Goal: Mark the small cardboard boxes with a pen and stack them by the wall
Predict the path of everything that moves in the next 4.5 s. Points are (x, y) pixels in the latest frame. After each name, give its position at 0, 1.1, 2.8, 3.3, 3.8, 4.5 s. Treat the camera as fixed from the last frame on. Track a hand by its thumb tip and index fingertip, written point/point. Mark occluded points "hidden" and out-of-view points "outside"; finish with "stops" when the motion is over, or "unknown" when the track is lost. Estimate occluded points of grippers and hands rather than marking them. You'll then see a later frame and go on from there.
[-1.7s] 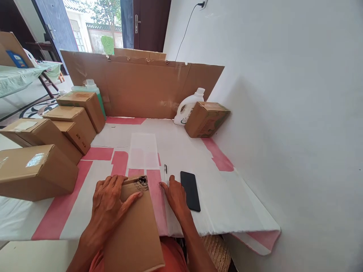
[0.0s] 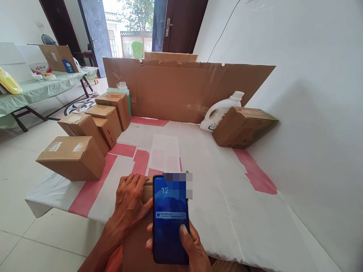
small cardboard box with torn corner: (139, 238) (153, 211) (261, 148) (270, 135) (240, 137) (240, 137)
small taped cardboard box: (73, 158) (73, 158) (73, 158) (73, 158) (73, 158) (139, 167)
left hand: (151, 190)/(150, 185) (143, 171)/(141, 161) (246, 168)/(234, 148) (266, 161)/(241, 144) (76, 145)/(29, 137) (109, 188)/(119, 176)

